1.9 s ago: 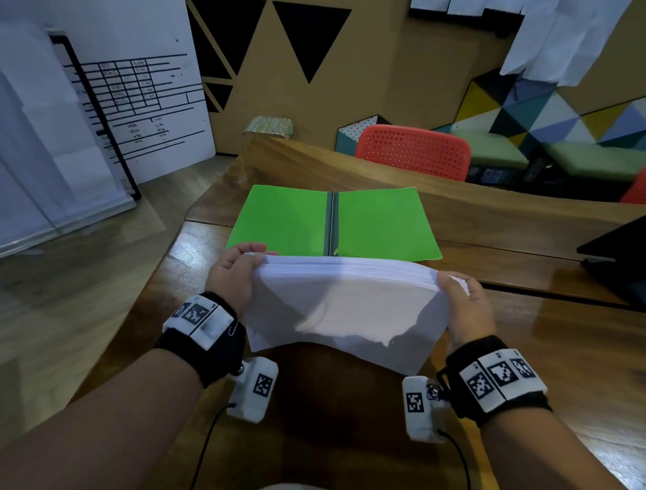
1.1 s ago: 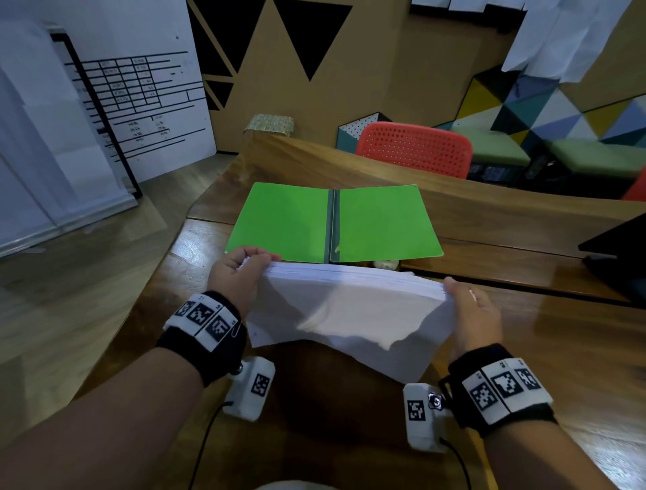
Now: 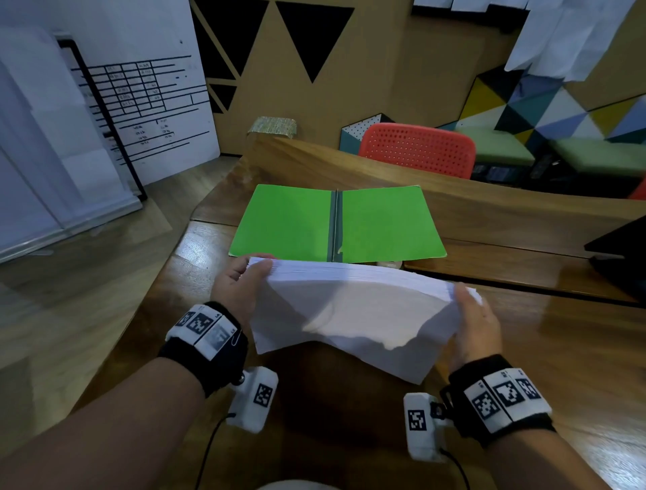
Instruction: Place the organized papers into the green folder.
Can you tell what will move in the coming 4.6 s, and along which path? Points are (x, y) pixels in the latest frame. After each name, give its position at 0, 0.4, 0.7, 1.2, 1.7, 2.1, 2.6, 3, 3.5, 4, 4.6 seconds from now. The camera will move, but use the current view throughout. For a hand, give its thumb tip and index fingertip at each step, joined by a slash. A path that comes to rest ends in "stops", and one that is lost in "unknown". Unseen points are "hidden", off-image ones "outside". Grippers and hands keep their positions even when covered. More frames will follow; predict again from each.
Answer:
stack of white papers: (355, 311) (355, 308) (357, 310) (350, 311) (363, 304) (371, 287) (372, 299) (377, 299) (372, 292) (365, 296) (364, 298)
left hand: (269, 259)/(276, 259) (276, 252)/(278, 252) (274, 249)/(276, 267) (295, 296)/(283, 278) (349, 275)/(301, 195) (343, 256)/(325, 259) (336, 278)/(322, 288) (310, 232)/(335, 230) (326, 252)/(324, 259) (322, 263)/(315, 256) (302, 225)/(310, 222)
right hand: (454, 278)/(452, 276) (453, 273)/(447, 274) (454, 281)/(449, 278) (409, 311)/(426, 292) (394, 281)/(403, 270) (419, 288)/(432, 280) (417, 270)/(432, 252) (470, 245)/(469, 266) (415, 264)/(435, 260) (406, 269)/(419, 256) (439, 253)/(435, 257)

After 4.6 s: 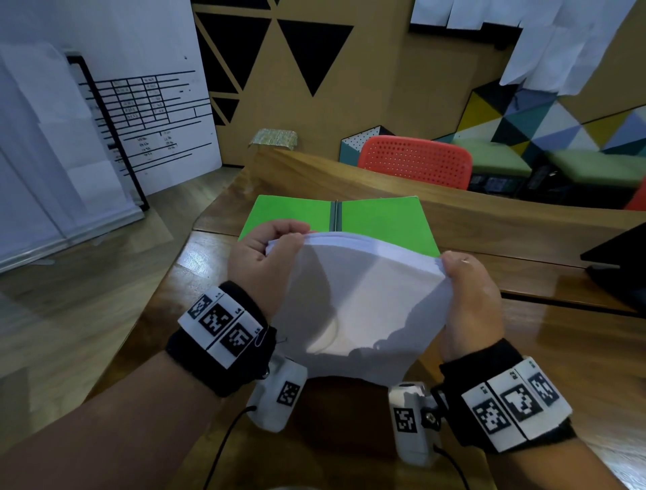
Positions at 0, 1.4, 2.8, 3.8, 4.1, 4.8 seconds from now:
stack of white papers: (361, 306) (368, 321) (354, 320) stops
left hand: (302, 235)/(310, 232) (342, 316)/(324, 307) (304, 291)/(282, 281) (281, 275)/(266, 266) (264, 264)/(267, 254) (286, 299)/(280, 288)
right hand: (433, 262)/(430, 267) (407, 260)/(409, 252) (424, 295)/(439, 293) (445, 313)/(438, 302) (445, 288)/(446, 296) (430, 326)/(425, 296)

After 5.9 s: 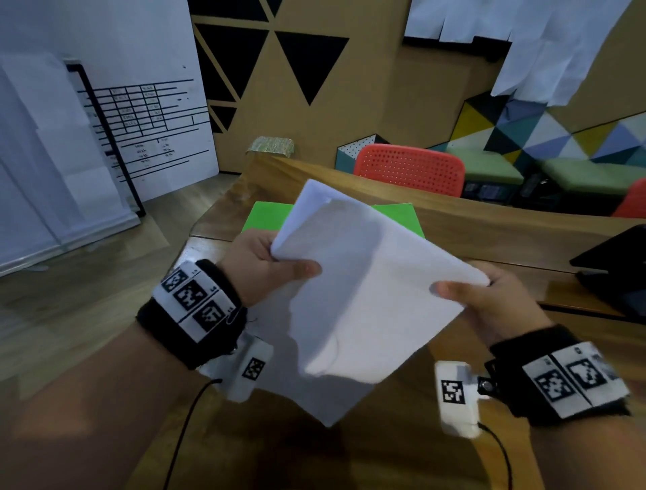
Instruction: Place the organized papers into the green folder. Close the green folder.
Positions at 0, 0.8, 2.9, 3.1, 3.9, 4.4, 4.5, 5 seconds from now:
stack of white papers: (358, 298) (351, 306) (368, 235) (372, 234) (369, 355) (350, 377) (345, 378) (347, 386)
green folder: hidden hidden hidden (294, 240) (293, 341) (274, 363) (271, 365) (281, 372)
left hand: (322, 270)/(306, 270) (308, 268)/(299, 253) unknown
right hand: (428, 300)/(427, 278) (414, 271)/(430, 257) (392, 245)/(390, 232) (397, 245)/(395, 232) (410, 369)/(408, 355) (390, 390)/(389, 372) (387, 391)/(387, 376) (387, 393)/(387, 379)

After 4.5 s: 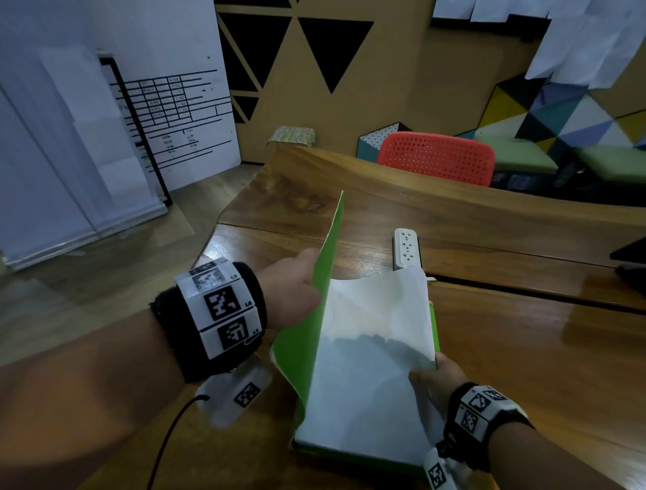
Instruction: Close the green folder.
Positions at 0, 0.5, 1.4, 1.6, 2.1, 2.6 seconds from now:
green folder: (301, 347) (311, 354) (388, 370) (378, 379) (371, 369) (339, 301)
left hand: (309, 292)/(325, 256) (325, 293)/(335, 256) (347, 345)/(333, 325) (318, 362)/(298, 354) (309, 364)/(302, 353) (281, 301)/(281, 296)
right hand: (412, 379)/(411, 364) (411, 381)/(411, 368) (456, 376)/(460, 377) (453, 406)/(452, 405) (437, 397)/(440, 396) (402, 313)/(398, 316)

